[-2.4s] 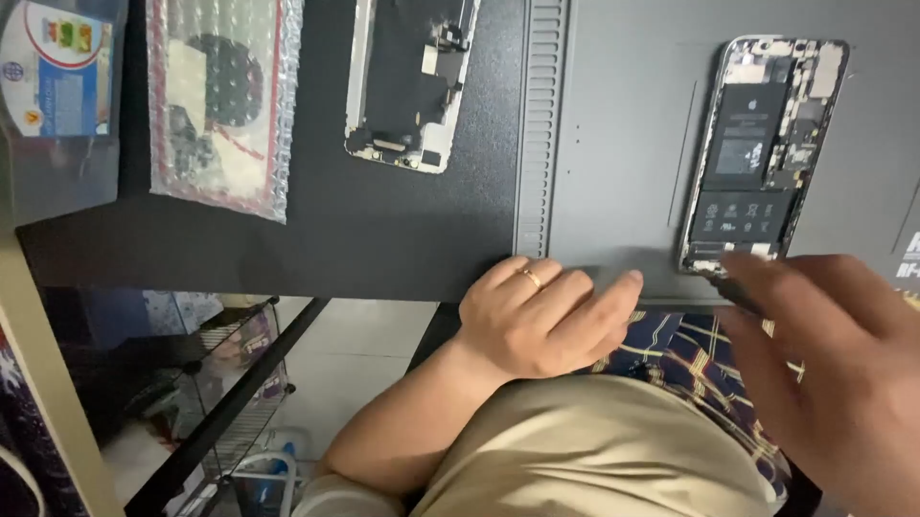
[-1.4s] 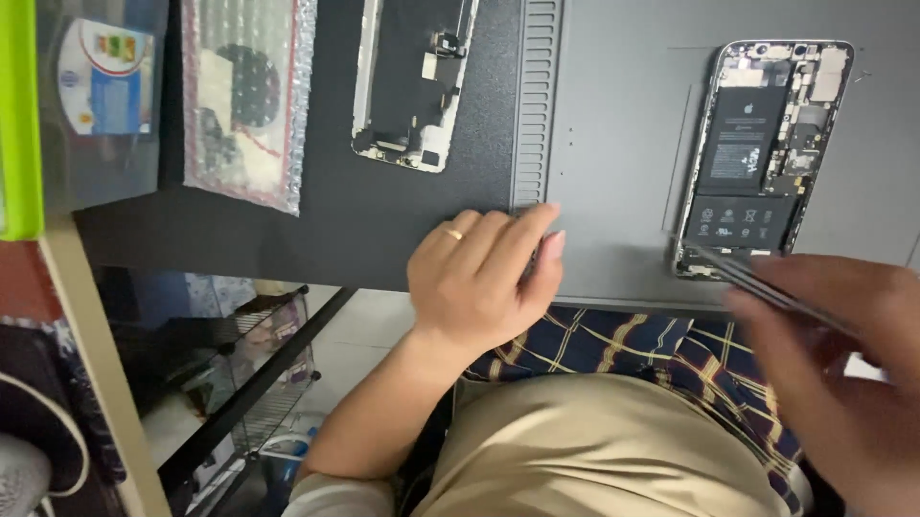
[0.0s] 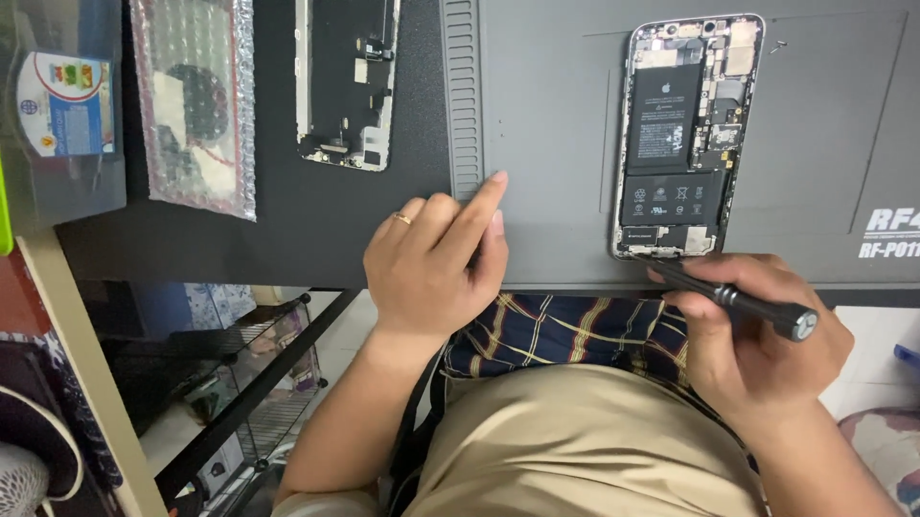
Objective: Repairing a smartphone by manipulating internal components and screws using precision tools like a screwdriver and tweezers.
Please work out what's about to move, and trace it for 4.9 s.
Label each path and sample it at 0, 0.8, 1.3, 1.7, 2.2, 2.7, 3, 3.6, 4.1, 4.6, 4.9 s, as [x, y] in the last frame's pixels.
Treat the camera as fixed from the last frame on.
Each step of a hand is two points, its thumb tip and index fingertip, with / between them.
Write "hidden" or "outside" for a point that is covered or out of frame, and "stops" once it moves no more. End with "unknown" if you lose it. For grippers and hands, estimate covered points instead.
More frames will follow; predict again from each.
dark precision screwdriver: [723, 296] [535, 232] [644, 331] [762, 325] [724, 302] [706, 272] [695, 269] [677, 265] [663, 262] [691, 273] [738, 277]
left hand: [484, 210]/[501, 180] [483, 205]/[498, 166] [480, 213]/[511, 168] [483, 204]/[498, 164] [482, 205]/[495, 166] [479, 207]/[492, 169] [475, 210]/[489, 171] [479, 212]/[490, 168] [476, 217]/[490, 179] [473, 216]/[490, 178] [475, 210]/[484, 166]
right hand: [694, 295]/[708, 268] [560, 238]/[523, 220] [617, 314]/[624, 284] [728, 320]/[735, 283] [697, 294]/[697, 263] [669, 267]/[676, 201] [742, 304]/[685, 298] [716, 309]/[658, 283] [674, 283]/[659, 239] [678, 295]/[677, 256] [709, 293]/[708, 249]

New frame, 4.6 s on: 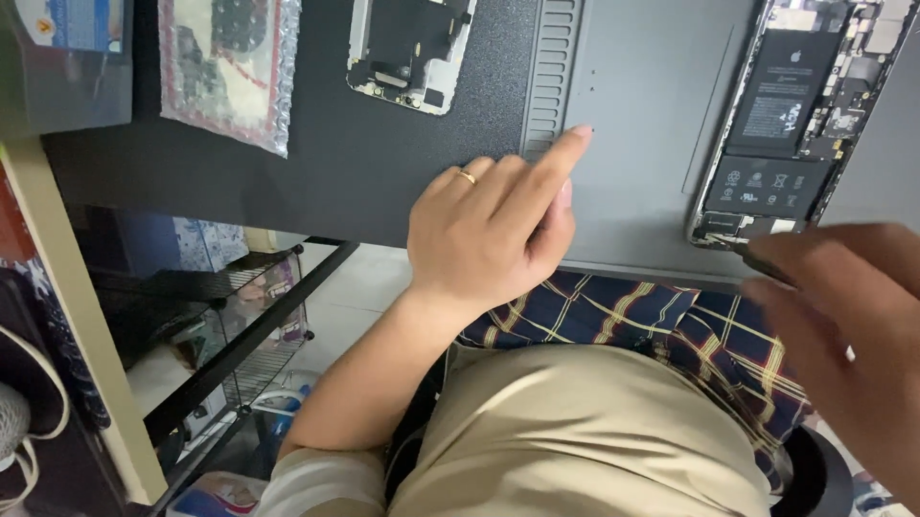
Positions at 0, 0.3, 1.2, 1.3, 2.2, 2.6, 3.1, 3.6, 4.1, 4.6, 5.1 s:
dark precision screwdriver: [776, 269] [828, 279] [722, 218] [775, 234] [886, 300] [850, 310] [825, 310] [774, 267] [789, 281] [846, 298] [839, 304]
left hand: [548, 178]/[580, 136] [549, 172]/[575, 121] [560, 201]/[612, 122] [554, 200]/[609, 119] [556, 183]/[601, 137] [554, 186]/[600, 139] [547, 186]/[596, 141] [538, 189]/[587, 144] [532, 191]/[588, 143] [537, 182]/[591, 138] [547, 181]/[594, 141]
right hand: [757, 291]/[761, 249] [791, 293]/[794, 245] [692, 199]/[698, 170] [742, 230]/[761, 189] [836, 286]/[839, 270] [788, 290]/[811, 270] [774, 300]/[801, 248] [763, 290]/[776, 235] [802, 305]/[770, 259] [810, 307]/[808, 272] [812, 303]/[821, 292]

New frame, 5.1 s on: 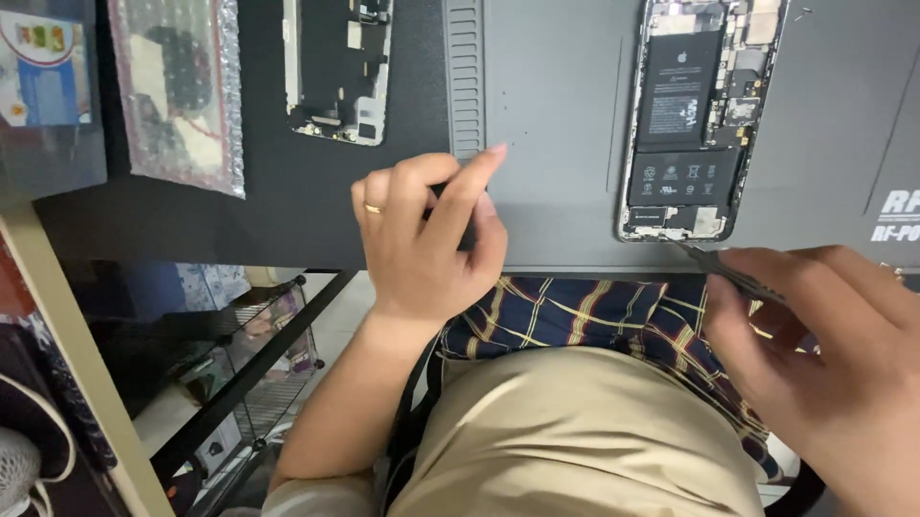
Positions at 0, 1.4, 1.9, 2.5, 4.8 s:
dark precision screwdriver: [745, 280] [737, 277] [720, 270] [699, 262] [839, 286]
left hand: [469, 195]/[498, 155] [459, 201]/[492, 157] [450, 207]/[486, 160] [447, 206]/[483, 164] [501, 192]/[512, 154]
right hand: [722, 282]/[728, 271] [711, 291]/[719, 266] [710, 291]/[676, 230] [710, 278]/[696, 248] [808, 291]/[814, 319]

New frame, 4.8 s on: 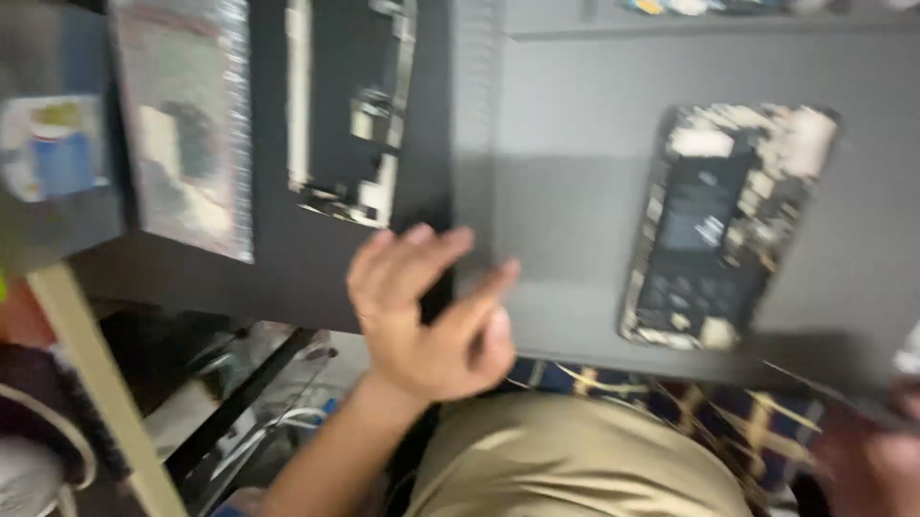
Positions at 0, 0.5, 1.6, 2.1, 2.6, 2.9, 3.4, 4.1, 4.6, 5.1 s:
dark precision screwdriver: [855, 405] [819, 430] [744, 373] [767, 381] [746, 378] [816, 403] [651, 342] [661, 331] [732, 368] [902, 375]
left hand: [496, 319]/[512, 272] [499, 332]/[519, 295] [466, 341]/[489, 311] [455, 350]/[483, 328] [461, 338]/[490, 313] [488, 316]/[502, 279] [515, 314]/[559, 266] [514, 316]/[554, 262] [520, 310]/[569, 258] [635, 409]/[667, 366]
right hand: [821, 405]/[824, 434] [778, 413]/[787, 389] [741, 388]/[762, 367] [752, 396]/[742, 354] [769, 410]/[748, 367] [753, 396]/[791, 359] [622, 324]/[638, 304] [644, 314]/[649, 304] [714, 358]/[715, 329] outside/[851, 385]

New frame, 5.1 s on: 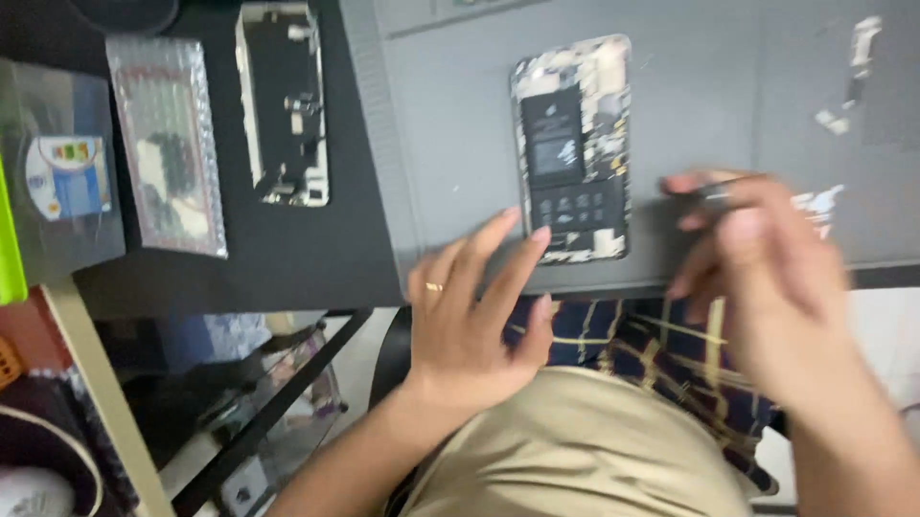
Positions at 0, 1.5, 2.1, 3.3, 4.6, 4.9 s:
dark precision screwdriver: [710, 198] [726, 164] [693, 45] outside [694, 269] [817, 273]
opened smartphone body with exposed battery: [574, 152] [574, 152] [574, 152] [574, 152] [613, 164] [620, 155]
left hand: [538, 292]/[541, 236] [542, 318]/[532, 262] [425, 260]/[423, 234] [414, 254]/[424, 233] [600, 299]/[565, 216] [594, 284]/[568, 217]
right hand: [750, 216]/[696, 229] [756, 166]/[705, 195] [649, 81]/[660, 64] [650, 45]/outside [682, 281]/[679, 201] [832, 291]/[827, 257]

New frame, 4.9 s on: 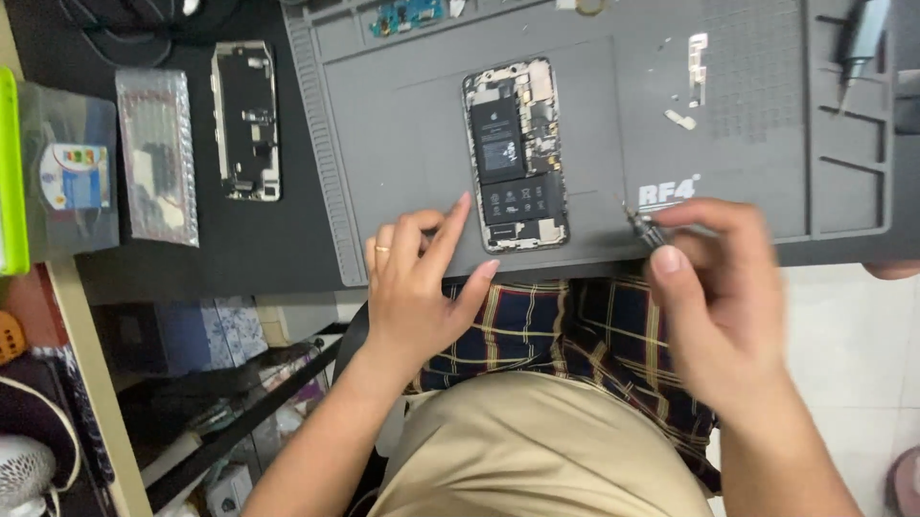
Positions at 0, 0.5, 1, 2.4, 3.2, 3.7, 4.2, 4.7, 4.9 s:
dark precision screwdriver: [654, 238] [646, 252] [631, 249] hidden [569, 235] [595, 228] [431, 187] [452, 198] [574, 214]
left hand: [492, 260]/[466, 201] [490, 260]/[491, 221] [485, 251]/[487, 220] [477, 257]/[483, 229] [473, 253]/[478, 237] [481, 267]/[475, 233] [354, 213]/[358, 156] [365, 217]/[393, 164] [361, 213]/[385, 155]
right hand: [662, 251]/[664, 225] [620, 251]/[627, 236] [604, 245]/[617, 228] [567, 237]/[563, 216] [579, 248]/[564, 219] [585, 248]/[573, 214] [431, 189]/[435, 174] [449, 196]/[454, 184] [567, 226]/[574, 185]

